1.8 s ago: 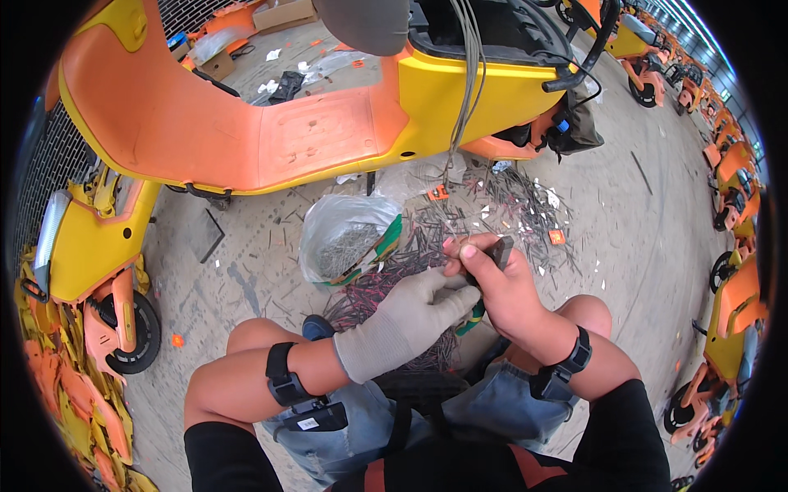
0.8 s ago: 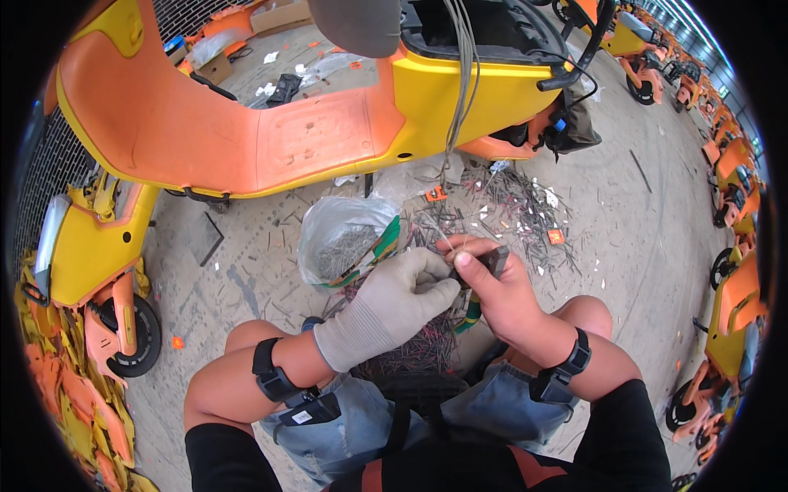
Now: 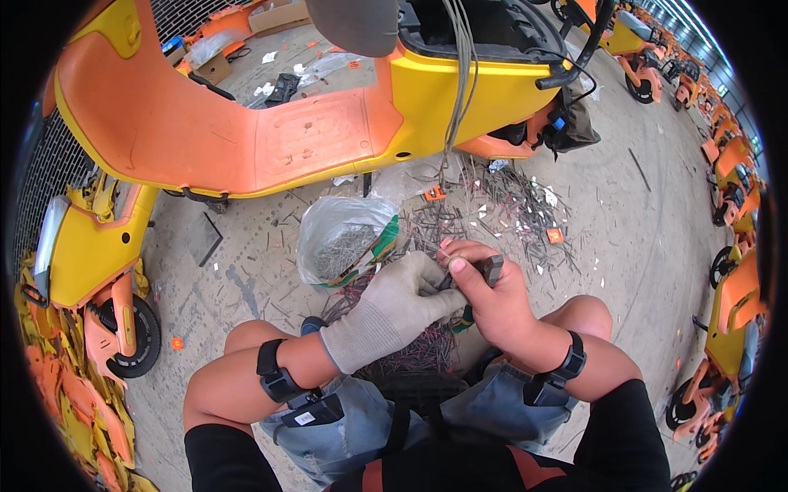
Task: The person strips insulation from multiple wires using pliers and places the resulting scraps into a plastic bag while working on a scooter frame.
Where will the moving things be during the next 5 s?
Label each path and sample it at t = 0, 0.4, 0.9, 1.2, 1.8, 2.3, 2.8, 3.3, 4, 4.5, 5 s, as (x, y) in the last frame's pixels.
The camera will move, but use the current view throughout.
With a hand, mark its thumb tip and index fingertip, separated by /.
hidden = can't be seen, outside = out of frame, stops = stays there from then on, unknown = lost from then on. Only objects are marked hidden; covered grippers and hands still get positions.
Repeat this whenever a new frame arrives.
thin gray wire: (446, 256) (446, 256) (449, 252) (454, 258) (452, 249) (472, 252) (468, 256) (462, 263) (461, 267) (469, 264) (457, 269)
left hand: (459, 293)/(443, 292) (453, 284)/(446, 290) (452, 285)/(444, 293) (456, 291)/(448, 296) (455, 291)/(451, 296) (449, 293)/(438, 296) (445, 295)/(436, 296) stops
right hand: (452, 264)/(447, 266) (456, 264)/(448, 266) (457, 265)/(451, 269) (455, 265)/(450, 270) (456, 268)/(450, 272) (455, 272)/(448, 276) (455, 273)/(450, 279) stops

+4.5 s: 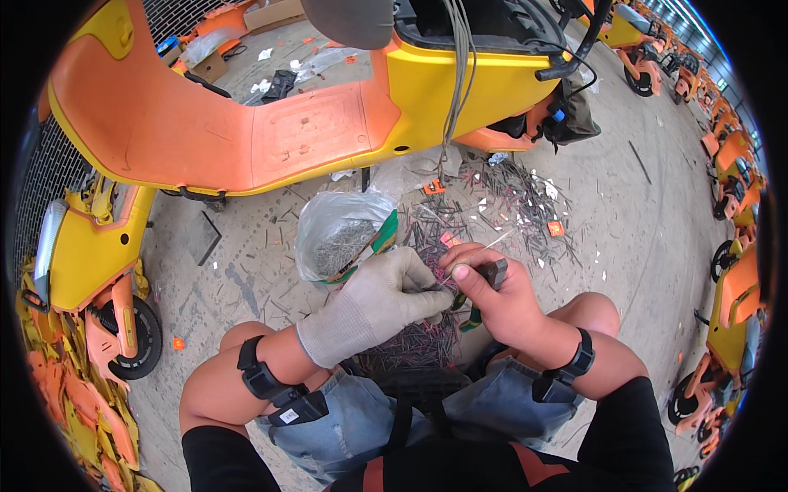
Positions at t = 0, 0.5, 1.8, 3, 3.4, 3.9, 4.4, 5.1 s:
thin gray wire: (469, 258) (457, 264) (462, 257) (456, 272) (455, 277) (457, 277) (465, 266) (477, 258)
left hand: (446, 297)/(431, 293) (445, 296)/(431, 293) (437, 281)/(451, 290) (452, 297)/(447, 304) (448, 306)/(433, 301) (450, 305)/(437, 301) (450, 303)/(443, 306) (443, 302)/(441, 299)

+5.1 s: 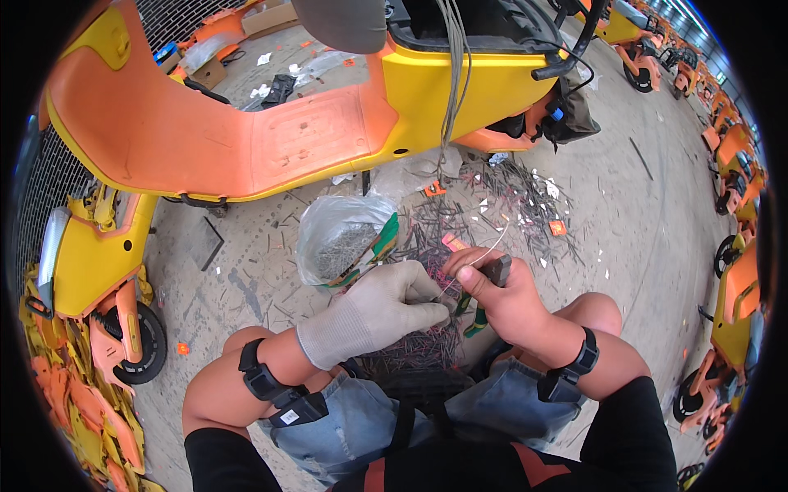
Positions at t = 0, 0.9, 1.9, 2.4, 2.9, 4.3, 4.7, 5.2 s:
green and yellow pliers: (484, 293) (486, 290) (490, 286) (494, 283) (496, 278) (503, 272) stops
thin gray wire: (474, 261) (462, 274) (465, 272) (469, 267) (471, 260) (467, 266) (462, 268) (460, 269)
right hand: (459, 271)/(456, 279) (462, 267)/(460, 275) (465, 264)/(462, 270) (471, 257)/(471, 268) (475, 254)/(467, 256) (481, 248)/(474, 250) stops

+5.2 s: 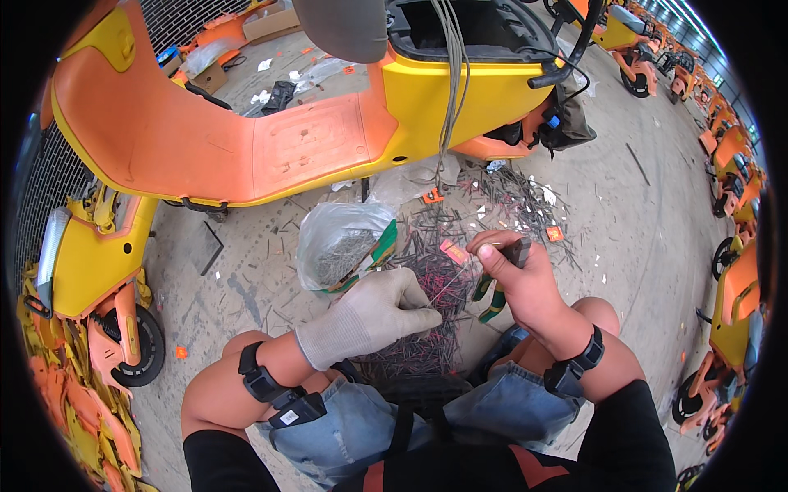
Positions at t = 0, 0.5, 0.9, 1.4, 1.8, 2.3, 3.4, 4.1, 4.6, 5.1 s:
green and yellow pliers: (502, 276) (503, 273) (503, 274) (507, 272) (509, 269) (510, 264) (514, 260) (489, 289) (482, 270) (459, 237)
thin gray wire: (458, 273) (454, 273) (454, 274) (454, 273) (455, 267) (455, 267) (454, 264) (429, 232) (431, 228) (392, 200)
left hand: (429, 312)/(426, 305) (426, 310)/(424, 304) (423, 308)/(420, 304) (420, 305)/(417, 305) (423, 299)/(422, 294) (423, 301)/(421, 291) (419, 299)/(407, 287) (409, 260)/(420, 275) (419, 262)/(427, 270) (387, 232)/(397, 238)
right hand: (481, 250)/(476, 252) (481, 247)/(476, 251) (479, 249)/(475, 249) (484, 244)/(478, 247) (486, 241)/(484, 248) (491, 235)/(485, 242) (496, 230)/(489, 236) (462, 259)/(449, 260) (512, 209)/(481, 229) (455, 291)/(428, 223)

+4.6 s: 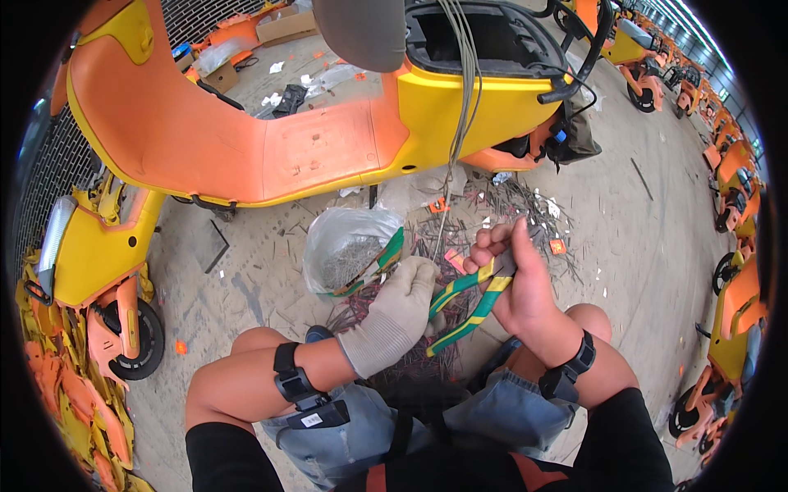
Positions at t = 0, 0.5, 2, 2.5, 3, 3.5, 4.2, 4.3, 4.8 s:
green and yellow pliers: (488, 278) (467, 246) (448, 283) (448, 285) (451, 289) (450, 297) (445, 310) (442, 321) (438, 329)
thin gray wire: (440, 236) (404, 207) (421, 266) (422, 270) (426, 273) (432, 273) (435, 270) (430, 275) (400, 285)
left hand: (427, 268)/(435, 277) (397, 238)/(407, 244) (422, 276)/(422, 281) (421, 278)/(419, 285) (425, 283)/(420, 296) (426, 296)/(423, 309) (400, 266)/(403, 267) (405, 268)/(407, 270) (402, 265)/(394, 268)
right hand: (519, 220)/(488, 238) (461, 297)/(438, 232) (464, 322)/(440, 267) (462, 322)/(440, 273) (446, 313)/(450, 283) (448, 318)/(452, 299) (450, 330)/(444, 308) (451, 339)/(440, 315) (458, 345)/(432, 309)

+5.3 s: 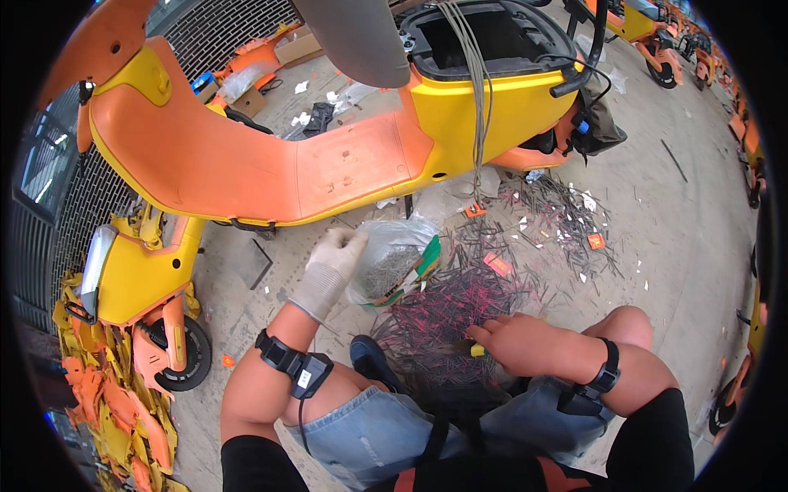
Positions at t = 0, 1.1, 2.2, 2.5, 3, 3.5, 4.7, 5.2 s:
green and yellow pliers: (479, 347) (483, 353) (485, 355) (486, 355) (486, 354) (492, 347) (475, 306) (476, 309)
left hand: (365, 236)/(351, 237) outside outside outside outside (433, 317)/(443, 296) (448, 304)/(452, 311) (450, 310)/(453, 310)
right hand: (504, 360)/(475, 331) (499, 370)/(486, 342) (503, 367)/(489, 343) (502, 369)/(489, 342) (505, 364)/(491, 344) (513, 357)/(498, 337) (480, 337)/(465, 302) (482, 336)/(470, 297)

